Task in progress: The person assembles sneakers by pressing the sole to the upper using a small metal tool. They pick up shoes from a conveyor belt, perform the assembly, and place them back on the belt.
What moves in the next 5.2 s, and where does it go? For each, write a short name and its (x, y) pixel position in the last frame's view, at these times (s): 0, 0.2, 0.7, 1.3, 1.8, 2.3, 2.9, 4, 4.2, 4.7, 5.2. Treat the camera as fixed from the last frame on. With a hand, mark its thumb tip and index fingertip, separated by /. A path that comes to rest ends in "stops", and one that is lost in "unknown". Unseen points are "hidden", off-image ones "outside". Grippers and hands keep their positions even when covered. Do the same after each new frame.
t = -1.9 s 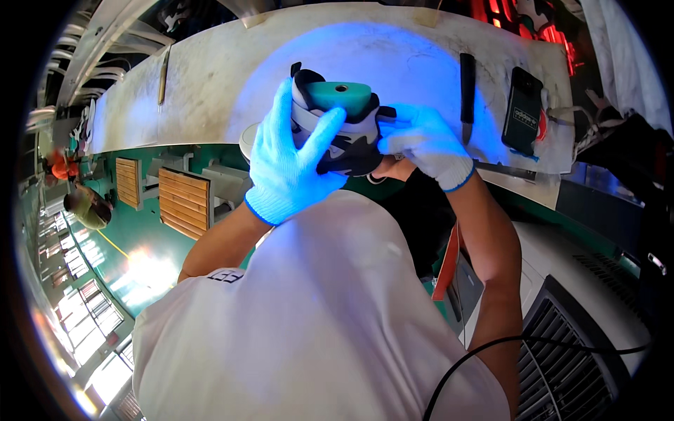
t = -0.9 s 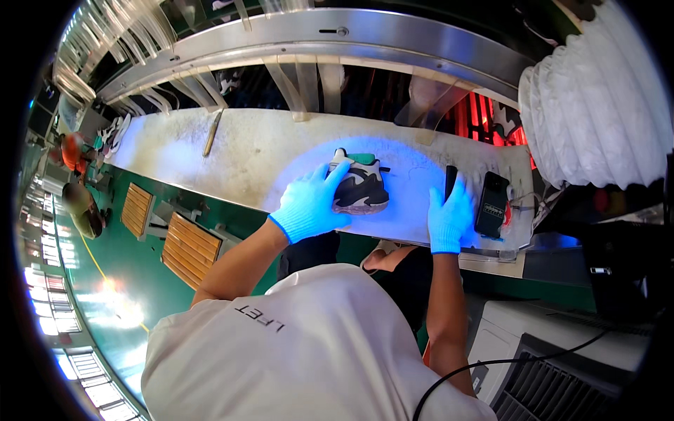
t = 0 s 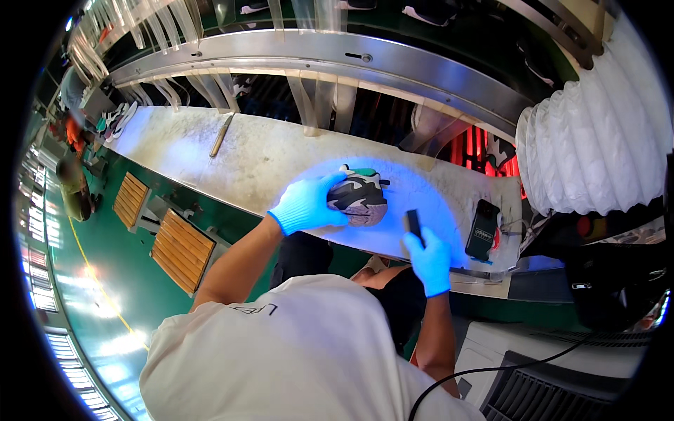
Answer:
assembled sneaker on green last: (358, 196) (355, 201) outside outside hidden hidden hidden hidden hidden hidden hidden
black-handled metal tool: (414, 228) (444, 205) (443, 206) (442, 203) (446, 205) (438, 213) stops
black sole with pink tread: hidden hidden hidden hidden hidden (383, 190) (383, 198) (391, 180) (388, 190) (384, 220) (391, 246)
sneaker upper on green last: hidden hidden hidden hidden hidden hidden hidden (344, 162) (342, 191) (347, 212) (360, 199)
left hand: (344, 223)/(345, 177) (329, 227)/(329, 188) outside (324, 11)/outside (302, 40)/(297, 34) (330, 172)/(333, 150) (233, 102)/(228, 98) (360, 176)/(331, 130) (355, 209)/(330, 164) (346, 258)/(331, 211) (353, 228)/(359, 194)
right hand: (407, 236)/(416, 235) (430, 212)/(454, 197) (429, 214)/(450, 201) (434, 215)/(451, 203) (439, 212)/(458, 200) (382, 223)/(383, 206) (372, 234)/(382, 219) (386, 213)/(395, 198) (386, 229)/(392, 208) (377, 264)/(388, 244) (392, 266)/(402, 261)

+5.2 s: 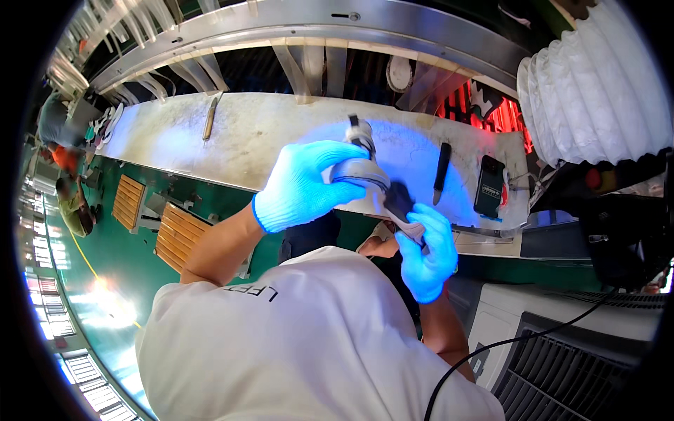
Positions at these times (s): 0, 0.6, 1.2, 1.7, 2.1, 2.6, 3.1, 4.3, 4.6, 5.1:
black sole with pink tread: (398, 208) (384, 245) (373, 248) (374, 246) (369, 249) (351, 245) (352, 237) (342, 231) (339, 218) (336, 212)
sneaker upper on green last: (360, 161) (374, 191) (367, 204) (366, 200) (366, 199) (365, 199) (372, 196) (351, 193) (350, 184) (347, 180)
left hand: (356, 192)/(359, 156) (372, 237)/(372, 226) (371, 255)/(351, 250) (377, 251)/(353, 247) (360, 254)/(364, 223) (356, 258)/(362, 223) (355, 248)/(359, 217) (326, 228)/(324, 204) (330, 221)/(325, 193) (319, 217)/(320, 189)
right hand: (402, 230)/(411, 223) (399, 237)/(409, 219) (369, 252)/(384, 247) (373, 251)/(387, 244) (363, 251)/(405, 215) (342, 255)/(381, 212) (339, 243)/(370, 217) (327, 237)/(354, 210) (320, 226)/(349, 195) (324, 227)/(351, 194)

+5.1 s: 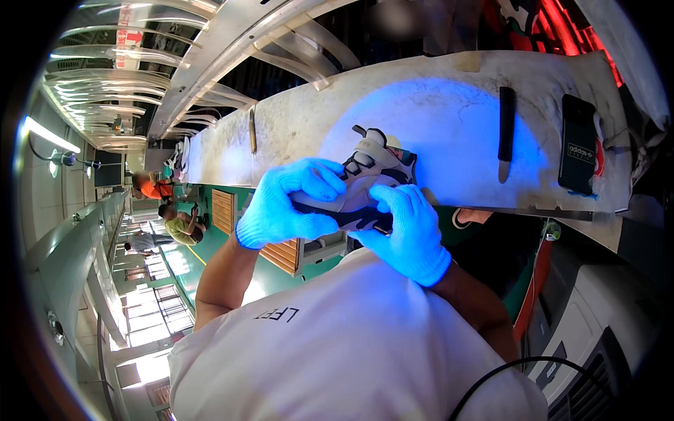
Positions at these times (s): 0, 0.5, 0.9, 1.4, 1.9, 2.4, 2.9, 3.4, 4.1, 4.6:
black sole with pink tread: (358, 219) (353, 212) (361, 216) (354, 208) (340, 205) (357, 203) (354, 197) (346, 202) (374, 194) (419, 195)
sneaker upper on green last: (366, 177) (365, 169) (371, 173) (366, 168) (367, 165) (375, 166) (368, 162) (371, 157) (398, 168) (416, 148)
left hand: (334, 232)/(328, 202) (344, 229)/(333, 195) (349, 236)/(334, 199) (336, 227)/(336, 179) (358, 190)/(337, 171) (341, 217)/(359, 173) (342, 164)/(344, 139) (376, 199)/(348, 157) (365, 224)/(361, 168) (407, 245)/(406, 213)
right hand: (357, 232)/(374, 193) (357, 227)/(371, 180) (359, 232)/(384, 183) (353, 222)/(377, 176) (345, 218)/(364, 172) (366, 217)/(383, 179) (367, 210)/(386, 164) (361, 204)/(376, 160) (395, 228)/(435, 173) (414, 232)/(437, 191)

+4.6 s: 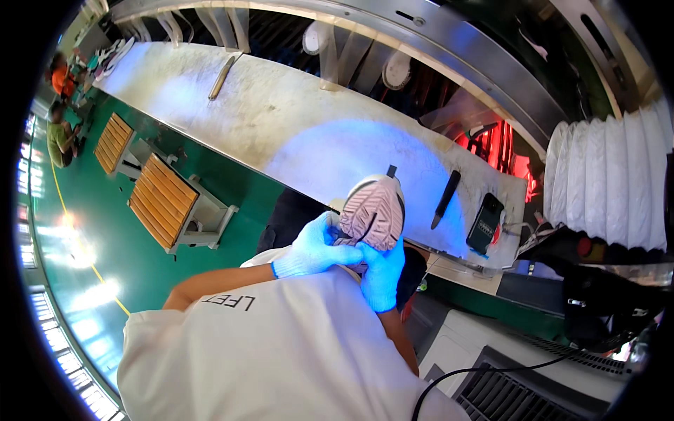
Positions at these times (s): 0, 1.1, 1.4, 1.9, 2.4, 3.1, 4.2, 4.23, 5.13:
black sole with pink tread: (373, 216) (335, 228) (341, 229) (377, 294) (382, 298) (376, 288) (365, 247) (364, 249) (403, 249)
sneaker upper on green last: (388, 181) (358, 215) (371, 225) (382, 231) (388, 241) (391, 237) (379, 210) (379, 209) (392, 194)
left hand: (358, 252)/(352, 226) (330, 283)/(337, 266) (351, 289)/(356, 283) (372, 286)/(372, 277) (375, 305)/(399, 283) (376, 297)/(390, 277) (363, 272)/(359, 237) (363, 270)/(359, 239) (401, 256)/(410, 231)
right hand: (359, 244)/(380, 218) (328, 295)/(362, 228) (335, 301)/(367, 246) (356, 307)/(384, 271) (368, 306)/(415, 273) (386, 304)/(398, 275) (364, 262)/(392, 216) (364, 263)/(387, 220) (388, 256)/(413, 227)

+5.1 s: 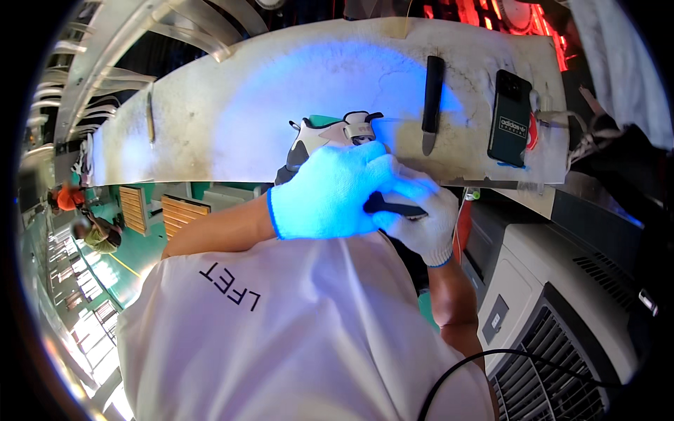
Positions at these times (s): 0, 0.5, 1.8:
black sole with pink tread: (383, 206) (346, 182) (343, 178)
sneaker upper on green last: (339, 139) (312, 129) (309, 120)
left hand: (385, 217)/(382, 181) (340, 204)/(353, 163) (326, 184)/(321, 156)
right hand: (369, 219)/(388, 171) (346, 198)/(350, 144) (346, 194)/(348, 135)

